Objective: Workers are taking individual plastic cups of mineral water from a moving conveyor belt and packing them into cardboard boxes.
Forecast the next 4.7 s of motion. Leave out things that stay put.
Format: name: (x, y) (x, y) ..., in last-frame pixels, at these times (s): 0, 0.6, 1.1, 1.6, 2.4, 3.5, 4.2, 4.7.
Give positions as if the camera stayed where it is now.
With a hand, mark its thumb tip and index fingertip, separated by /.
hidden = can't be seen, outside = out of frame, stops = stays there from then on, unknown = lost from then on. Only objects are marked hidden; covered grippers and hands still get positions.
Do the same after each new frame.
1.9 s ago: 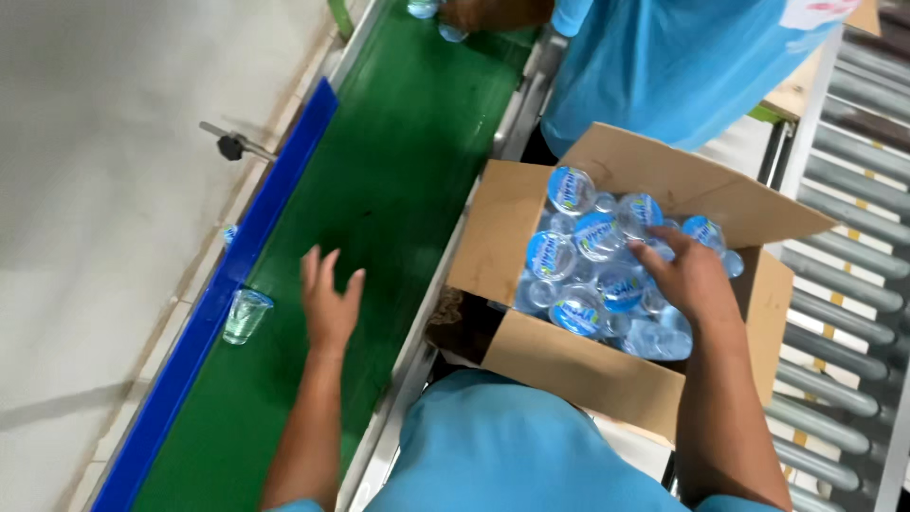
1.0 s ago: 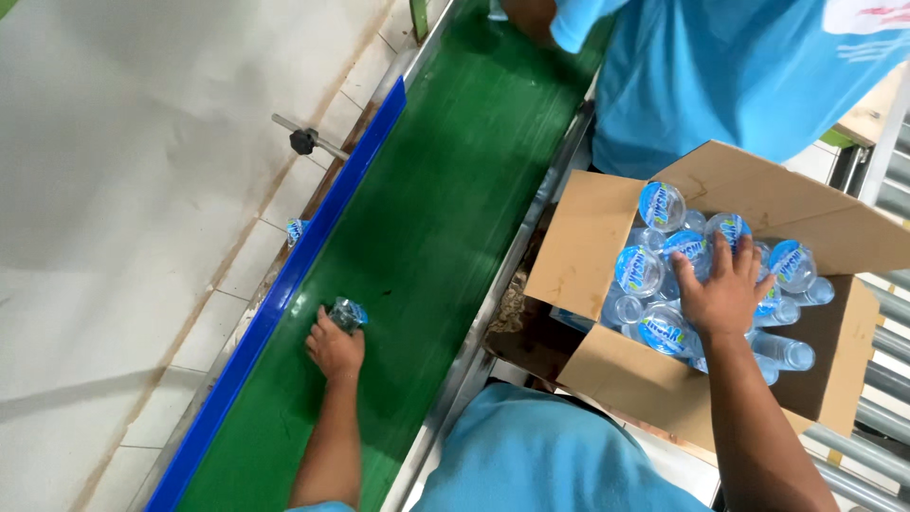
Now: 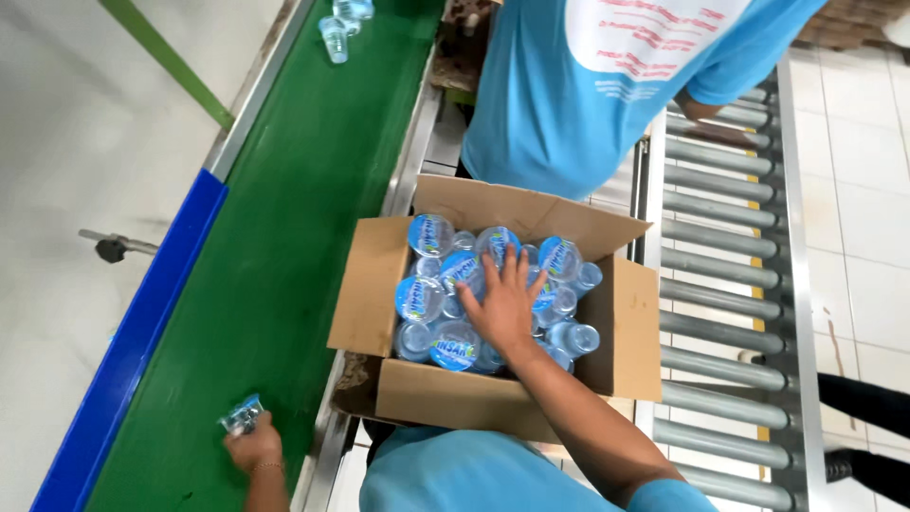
clear water cup with blue lid: (243, 417) (623, 363) (585, 367) (578, 377) stops
left hand: (265, 413)/(239, 432) (525, 379)/(492, 295) (438, 315)/(382, 282) (423, 296)/(390, 289) (414, 301)/(384, 289) (415, 304)/(390, 293) stops
right hand: (460, 284)/(483, 254) (595, 390)/(617, 338) (564, 386)/(581, 347) (543, 305)/(574, 268) (542, 306)/(570, 272) (538, 307)/(571, 273) (538, 305)/(570, 272) (547, 303)/(573, 276)

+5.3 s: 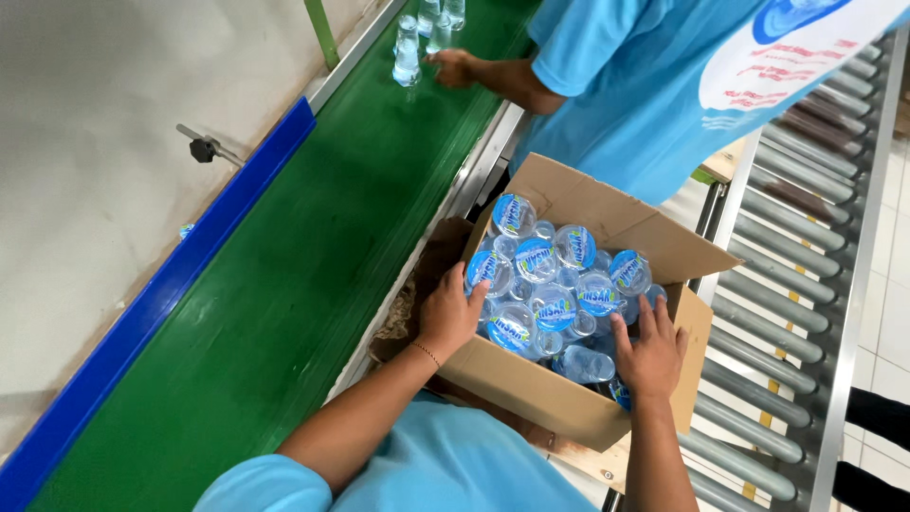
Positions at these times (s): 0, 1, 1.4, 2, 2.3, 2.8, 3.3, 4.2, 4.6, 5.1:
clear water cup with blue lid: hidden hidden (387, 98) (387, 98) (387, 98) (387, 98) (387, 98) (387, 98) (221, 301) (375, 257)
pair of clear water cups: hidden hidden hidden (396, 29) (396, 29) (396, 29) (396, 29) (339, 162) (362, 197) (479, 249)
left hand: (488, 286)/(463, 266) (469, 275)/(460, 264) (468, 275)/(460, 266) (481, 303)/(454, 261) (479, 305)/(458, 264) (477, 297)/(460, 264) (475, 302)/(459, 273) (255, 311)/(239, 325) (234, 310)/(210, 327) (382, 272)/(345, 226)
right hand: (614, 316)/(642, 297) (653, 321)/(646, 311) (648, 318)/(641, 311) (633, 326)/(635, 317) (639, 329)/(635, 319) (622, 300)/(649, 290) (528, 274)/(556, 247) (322, 160)/(331, 132) (345, 218)/(374, 211) (466, 266)/(445, 277)

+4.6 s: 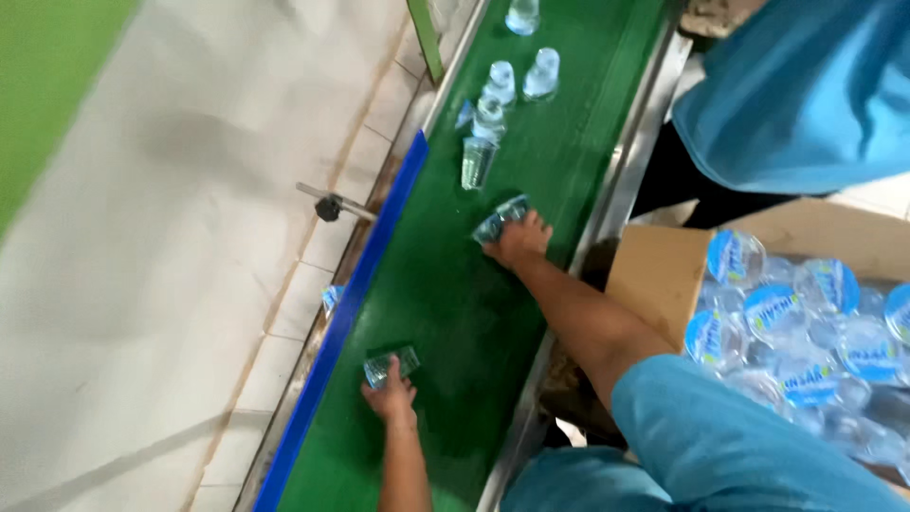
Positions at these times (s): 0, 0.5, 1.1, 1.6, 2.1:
cardboard box full of water cups: (782, 341) (782, 341) (782, 341) (764, 354) outside
clear water cup with blue lid: (391, 366) (565, 322) (772, 403) (735, 392) (735, 392)
pair of clear water cups: (502, 222) (792, 370) outside outside outside
left hand: (393, 359)/(371, 374) (581, 343)/(532, 297) (811, 478)/(817, 421) (614, 377)/(610, 342) (866, 476)/(895, 418)
right hand: (483, 245)/(509, 229) (748, 375)/(700, 374) (843, 413)/(889, 359) outside outside

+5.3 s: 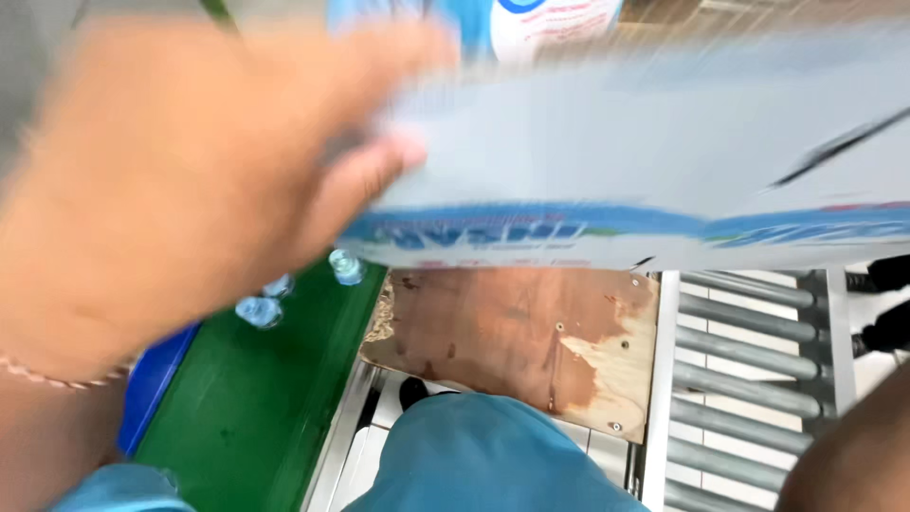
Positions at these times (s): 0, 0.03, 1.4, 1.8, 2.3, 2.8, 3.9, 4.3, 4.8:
white printed cardboard box: (640, 164) (650, 205) (609, 320) (620, 336) (564, 331) (534, 325) (555, 277) (588, 290) (572, 283)
left hand: (390, 158)/(427, 56) (411, 207)/(454, 138) (471, 303)/(464, 283) (443, 280)/(456, 251) (437, 294)/(448, 274) (447, 322)/(422, 289) (470, 287)/(439, 266) (455, 310)/(451, 269) (386, 299)/(383, 288)
right hand: (897, 217)/outside (887, 229)/(909, 225) (804, 267)/(758, 300) (722, 447)/(748, 418) (664, 336)/(676, 323) (664, 341)/(646, 375) (575, 376)/(597, 353) (579, 375)/(580, 373) (578, 371)/(590, 370)

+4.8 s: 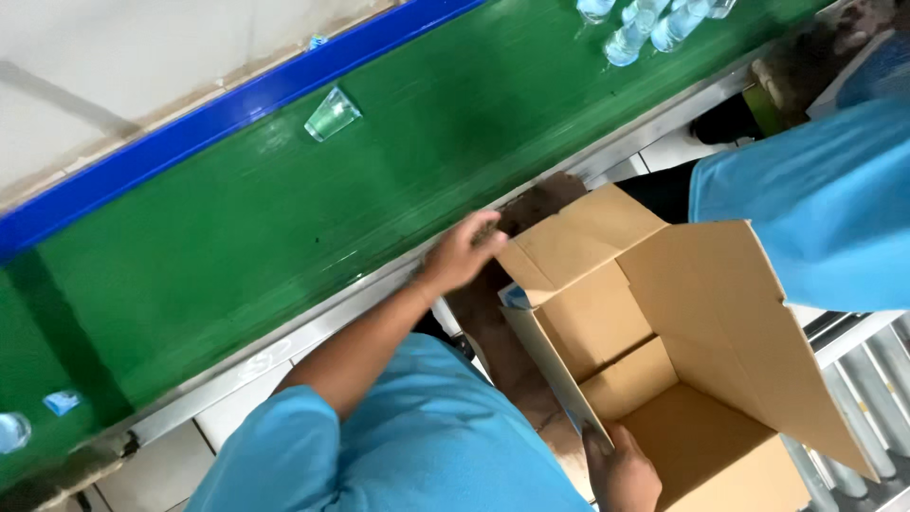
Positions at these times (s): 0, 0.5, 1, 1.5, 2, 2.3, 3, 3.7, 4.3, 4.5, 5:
white printed cardboard box: (661, 363) (622, 369) stops
clear water cups with blue lids: (331, 115) (284, 136) (271, 132) (334, 126) (374, 120) (416, 93) (619, 316) (641, 268) hidden hidden hidden
pair of clear water cups: hidden (577, 42) (540, 65) (487, 131) (480, 112) (572, 129) (576, 357) (595, 339) hidden hidden hidden
pair of clear water cups: hidden hidden hidden hidden hidden hidden (392, 130) (392, 130) (275, 185) (229, 221) (163, 260)
pair of clear water cups: hidden hidden hidden hidden hidden hidden (414, 99) (414, 99) (289, 133) (283, 152) (318, 160)
left hand: (502, 235)/(500, 214) (261, 175)/(250, 164) (256, 168)/(251, 143) (338, 135)/(331, 137) (403, 125)/(384, 83) (430, 93)/(416, 74) (590, 300)/(620, 310) (637, 307)/(671, 300) (281, 219)/(278, 196) (229, 233)/(237, 222) (150, 216)/(168, 237)
right hand: (592, 432)/(600, 437) (574, 311)/(610, 283) (526, 70)/(566, 48) (490, 132)/(497, 133) (483, 97)/(508, 85) (590, 122)/(637, 65) (565, 363)/(596, 350) (592, 328)/(635, 311) (280, 143)/(282, 114) (273, 156)/(274, 132) (306, 111)/(322, 143)

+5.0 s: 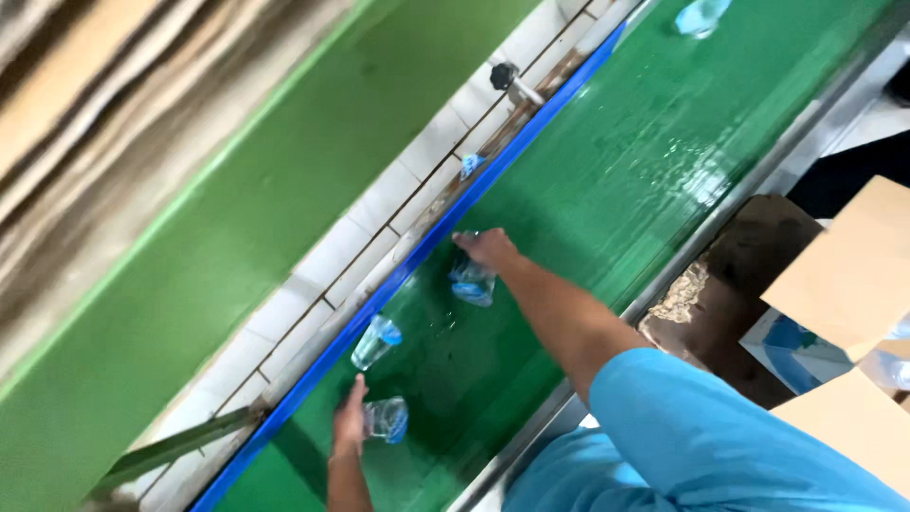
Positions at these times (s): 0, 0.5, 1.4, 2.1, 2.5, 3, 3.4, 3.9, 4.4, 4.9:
white printed cardboard box: (846, 341) (846, 341) (846, 341) (846, 341) (846, 341) outside outside outside (903, 401) (850, 382)
pair of clear water cups: (382, 417) (405, 330) outside outside outside stops
pair of clear water cups: (473, 273) (591, 352) (880, 442) outside outside stops
clear water cup with blue lid: (701, 16) (701, 16) (701, 16) (701, 16) (701, 16) (701, 16) (701, 16) (701, 16) (590, 286) outside
left hand: (359, 378)/(370, 389) (387, 320)/(387, 323) outside outside (886, 460)/outside (813, 416)/(860, 355) (828, 420)/(858, 348) (425, 333)/(365, 337) (523, 275)/(494, 263) outside
right hand: (456, 235)/(476, 257) (578, 321)/(586, 326) (882, 455)/outside (906, 477)/outside outside (880, 467)/(868, 455) (890, 490)/(869, 468) (887, 493)/(871, 467) (885, 488)/(869, 451) (877, 485)/(863, 450)

